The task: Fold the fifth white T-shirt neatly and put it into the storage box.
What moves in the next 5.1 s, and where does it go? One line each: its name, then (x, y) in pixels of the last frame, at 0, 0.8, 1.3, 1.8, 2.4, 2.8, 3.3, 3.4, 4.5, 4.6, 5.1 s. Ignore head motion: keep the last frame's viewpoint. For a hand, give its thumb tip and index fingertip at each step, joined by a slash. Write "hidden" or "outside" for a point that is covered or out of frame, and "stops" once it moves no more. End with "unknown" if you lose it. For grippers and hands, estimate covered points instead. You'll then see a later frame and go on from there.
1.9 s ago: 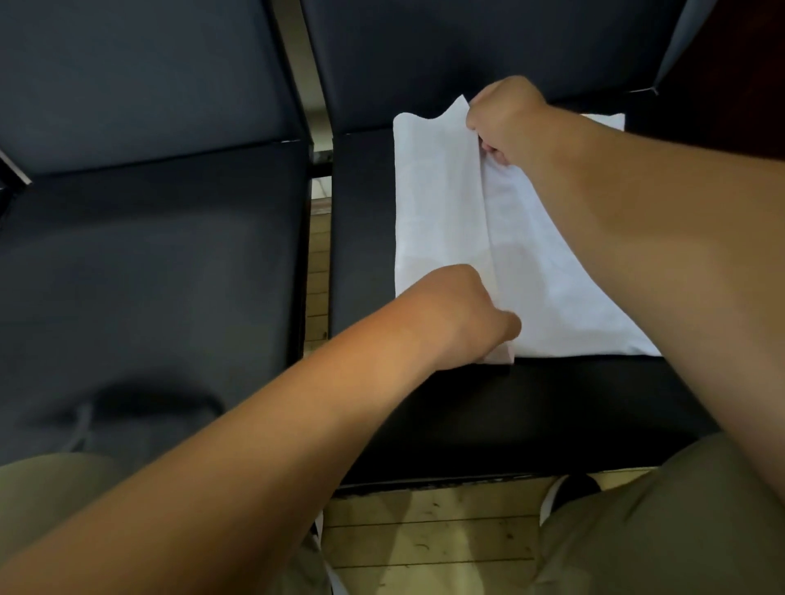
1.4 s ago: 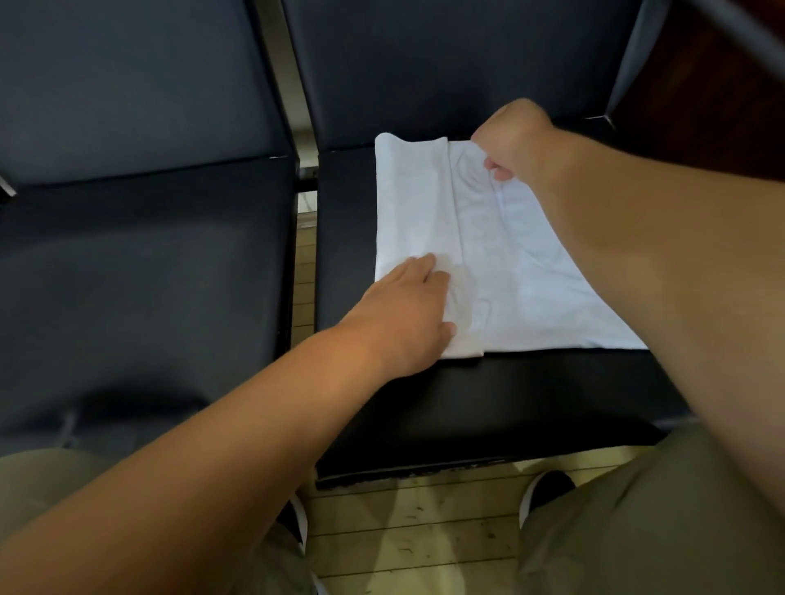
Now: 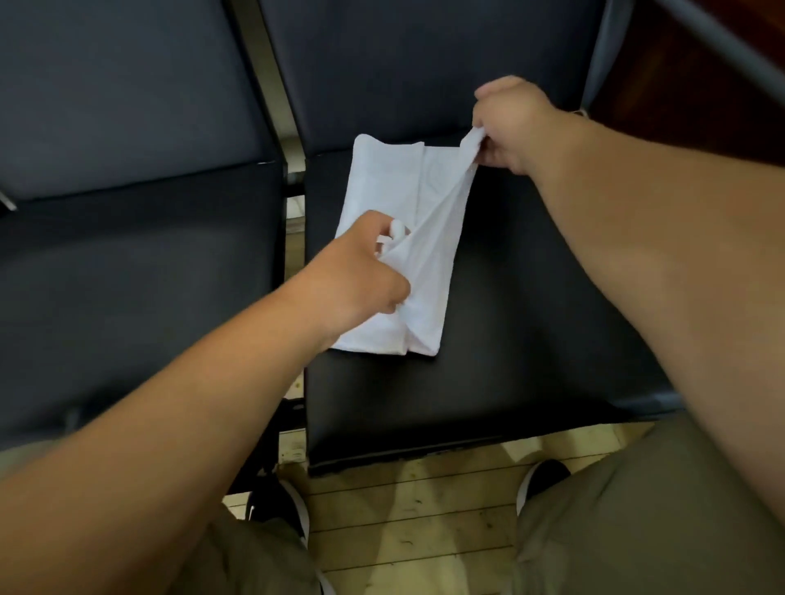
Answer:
white T-shirt: (411, 245) (377, 251) (375, 254) (375, 255) (382, 316) (389, 301) (392, 261) (394, 260) (413, 261) (423, 260) (573, 283)
left hand: (398, 292)/(410, 241) (350, 268)/(335, 251) (290, 316)/(292, 305) (340, 329)/(318, 329) (370, 398)/(370, 375) (349, 269)/(367, 303) (350, 225)/(345, 231) (353, 221)/(346, 232) (379, 251)/(376, 234) (388, 242)/(384, 228) (535, 169)/(518, 168)
right hand: (480, 121)/(471, 100) (370, 131)/(368, 132) (367, 133)/(360, 134) (430, 206)/(436, 215) (434, 360)/(447, 359) (440, 272)/(430, 283) (453, 214)/(439, 209) (441, 216)/(435, 215) (438, 223)/(446, 207) (450, 216)/(456, 200) (673, 197)/(655, 169)

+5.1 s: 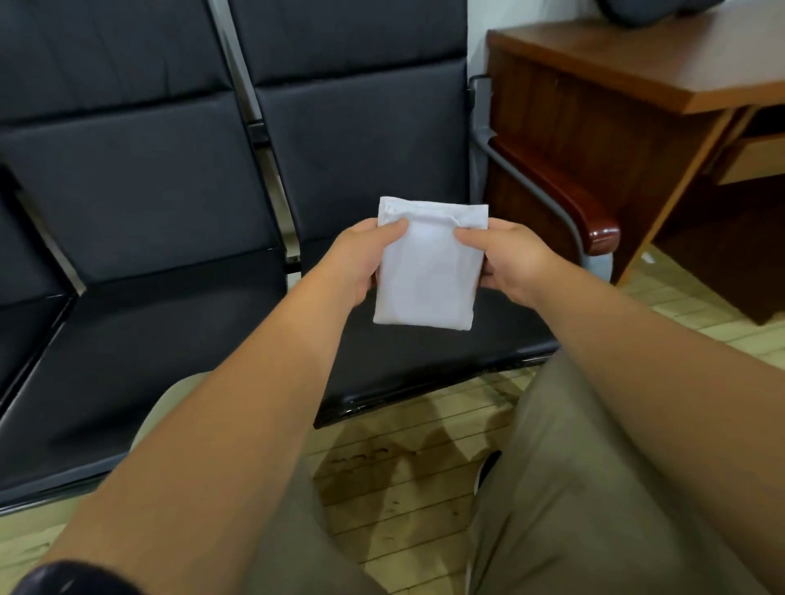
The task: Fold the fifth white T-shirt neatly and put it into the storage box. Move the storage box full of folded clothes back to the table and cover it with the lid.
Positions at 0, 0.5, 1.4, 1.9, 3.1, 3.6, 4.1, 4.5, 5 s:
white T-shirt: (429, 264) (652, 258) (745, 479) (731, 495) stops
grey plastic storage box: hidden outside outside outside outside outside outside (783, 539) outside
left hand: (407, 224)/(406, 226) (652, 199)/(636, 204) (765, 425)/(731, 412) (721, 416)/(724, 420) outside/(784, 319) (745, 344)/(743, 347) (784, 385)/(758, 375) (716, 425)/(702, 420) (748, 394)/(740, 390)
right hand: (459, 231)/(456, 223) (720, 213)/(709, 214) outside outside/(779, 512) outside outside outside outside outside

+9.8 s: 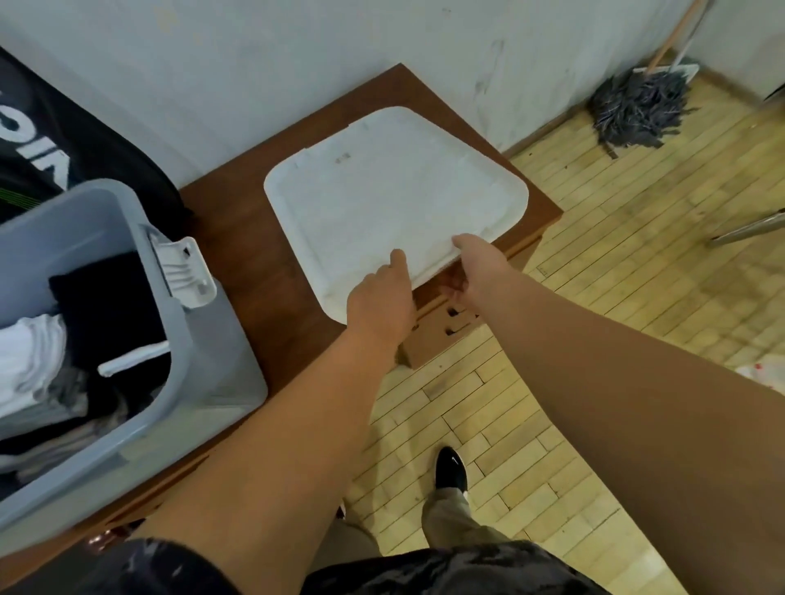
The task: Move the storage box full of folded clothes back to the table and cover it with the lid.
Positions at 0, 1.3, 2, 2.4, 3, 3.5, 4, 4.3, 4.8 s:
white plastic box lid: (392, 206) (87, 242) (58, 350) (66, 354) (66, 343) (56, 344) (63, 344) (66, 347) outside
left hand: (399, 294)/(397, 267) outside outside outside outside outside outside outside outside
right hand: (449, 243)/(448, 253) outside outside outside outside outside outside outside (18, 263)/(47, 227)

